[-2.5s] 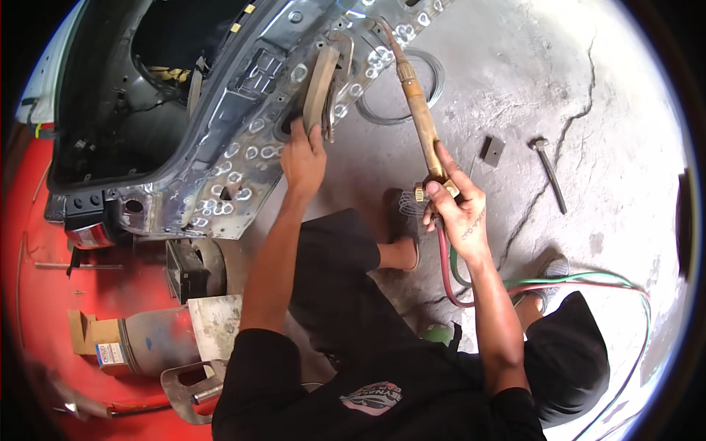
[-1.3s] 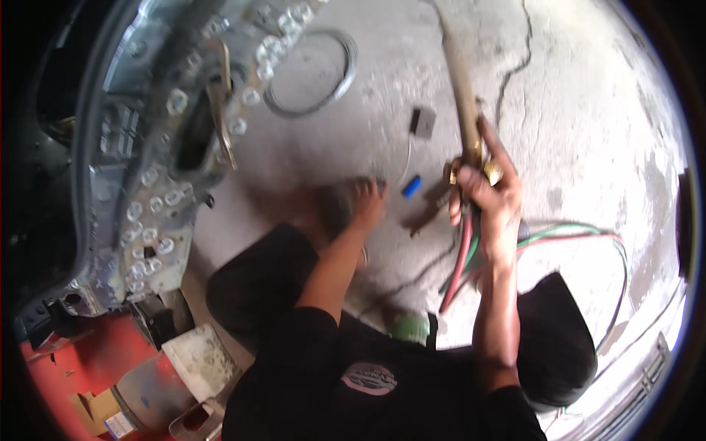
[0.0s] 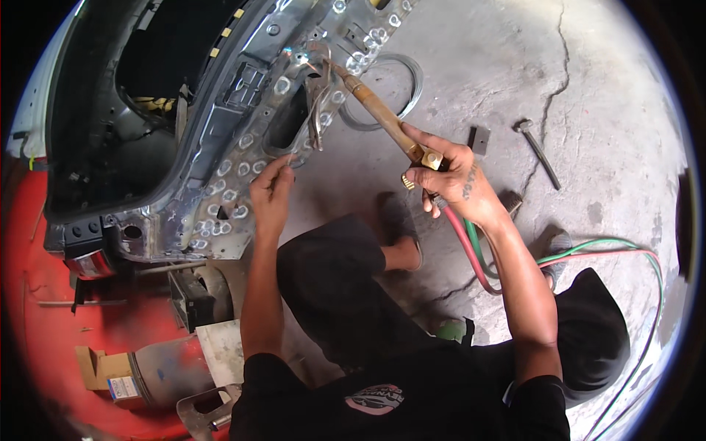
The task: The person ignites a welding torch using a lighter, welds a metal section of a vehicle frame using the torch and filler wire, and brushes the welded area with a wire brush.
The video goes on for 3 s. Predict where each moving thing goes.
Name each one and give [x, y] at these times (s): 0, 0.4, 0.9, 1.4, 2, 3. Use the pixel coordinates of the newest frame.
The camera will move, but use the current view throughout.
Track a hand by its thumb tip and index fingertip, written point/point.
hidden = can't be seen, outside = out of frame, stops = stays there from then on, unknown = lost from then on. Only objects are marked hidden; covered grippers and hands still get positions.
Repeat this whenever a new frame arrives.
thin filler wire piece: [302, 123] [294, 108] [295, 103] [305, 102] stops
left hand: [287, 169]/[291, 156] [289, 163]/[292, 155] [299, 155]/[300, 143] [303, 149]/[303, 139] stops

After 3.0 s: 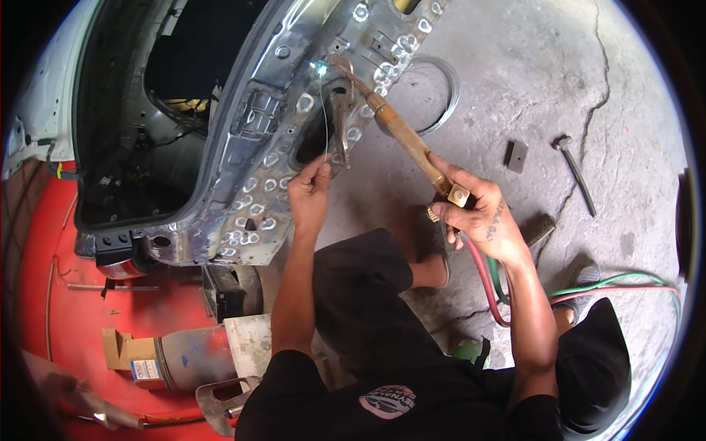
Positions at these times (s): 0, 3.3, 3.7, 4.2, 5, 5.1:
right hand: [435, 211]/[430, 161] [431, 207]/[429, 160] [433, 207]/[430, 160] [431, 207]/[428, 161] [438, 198]/[431, 162] [438, 197]/[430, 162]

